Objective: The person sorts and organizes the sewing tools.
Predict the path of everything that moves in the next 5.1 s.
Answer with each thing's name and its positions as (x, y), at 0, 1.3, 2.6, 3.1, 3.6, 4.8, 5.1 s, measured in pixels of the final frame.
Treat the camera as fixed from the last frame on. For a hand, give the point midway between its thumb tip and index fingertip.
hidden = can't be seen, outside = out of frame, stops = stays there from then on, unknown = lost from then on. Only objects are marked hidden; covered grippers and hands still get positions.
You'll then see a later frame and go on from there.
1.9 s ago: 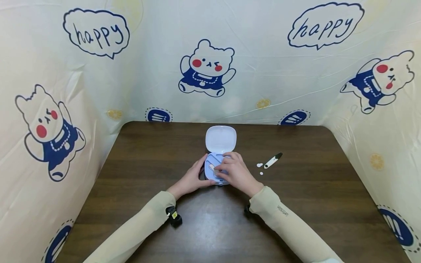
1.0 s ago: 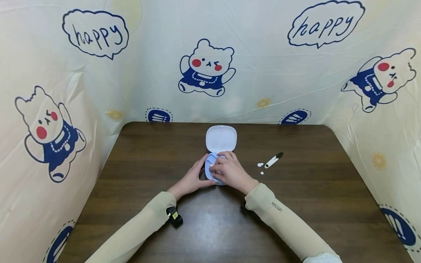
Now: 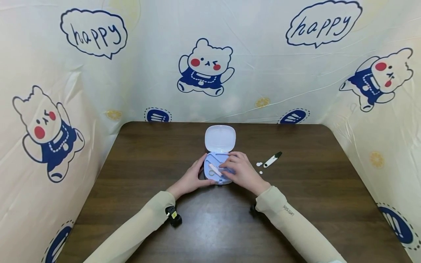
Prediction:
right hand: (215, 171) (249, 166) (272, 156) (272, 155) (273, 157) (274, 163) (274, 165)

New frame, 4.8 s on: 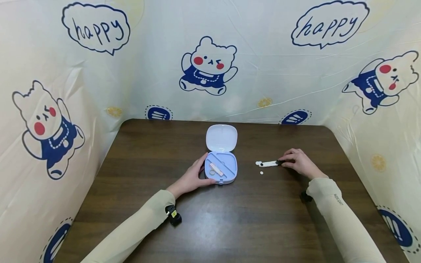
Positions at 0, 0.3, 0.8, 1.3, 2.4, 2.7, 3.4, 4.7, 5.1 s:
white thread snips with black cap: (271, 163) (270, 165) (271, 164) (269, 165) (261, 164) (259, 164) (252, 164) (234, 165) (228, 164)
right hand: (275, 164) (275, 165) (276, 166) (275, 168) (267, 170) (265, 170) (258, 171) (239, 171) (233, 172)

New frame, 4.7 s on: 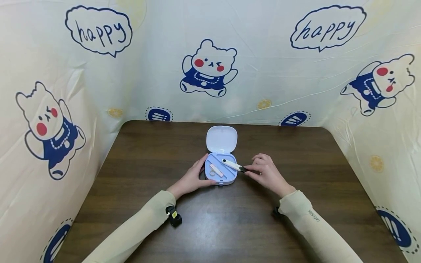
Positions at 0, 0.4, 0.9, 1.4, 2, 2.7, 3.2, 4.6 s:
white thread snips with black cap: (234, 166) (228, 165) (225, 165) stops
right hand: (239, 172) (233, 173) (228, 173) (224, 173) (223, 173) (223, 174) (224, 174) (252, 169)

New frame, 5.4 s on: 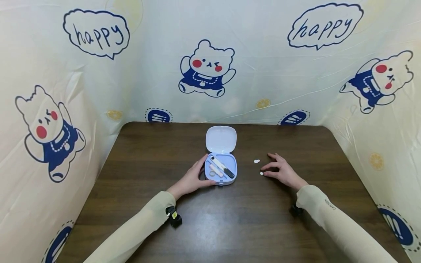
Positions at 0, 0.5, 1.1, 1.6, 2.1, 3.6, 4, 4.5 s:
small white button: (261, 173) (261, 173) (262, 173) (262, 171) (260, 167) (235, 162) (231, 163) (231, 163)
right hand: (258, 173) (257, 173) (257, 173) (258, 170) (256, 166) (230, 163) (226, 164) (225, 164)

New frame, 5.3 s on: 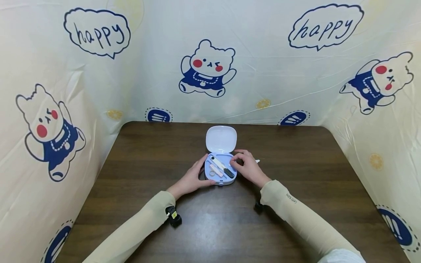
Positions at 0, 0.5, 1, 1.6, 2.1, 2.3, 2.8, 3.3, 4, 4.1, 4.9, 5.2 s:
white needle threader: (257, 161) (257, 161) (257, 161) (256, 161) (257, 161) (257, 160) (256, 160) (255, 160) (252, 157) (252, 157) (242, 156) (237, 156)
right hand: (225, 163) (232, 161) (246, 161) (248, 162) (252, 162) (252, 163) (253, 163) (251, 163) (248, 158) (248, 158) (238, 156) (234, 156)

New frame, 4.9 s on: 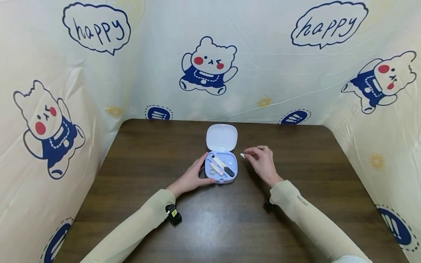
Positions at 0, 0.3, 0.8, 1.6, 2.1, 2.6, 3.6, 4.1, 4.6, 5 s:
white needle threader: (243, 155) (238, 155) (232, 156) (229, 157) stops
right hand: (239, 155) (234, 155) (227, 155) (224, 158) (223, 157) (223, 157) (223, 158) (229, 148) (233, 135) (229, 128)

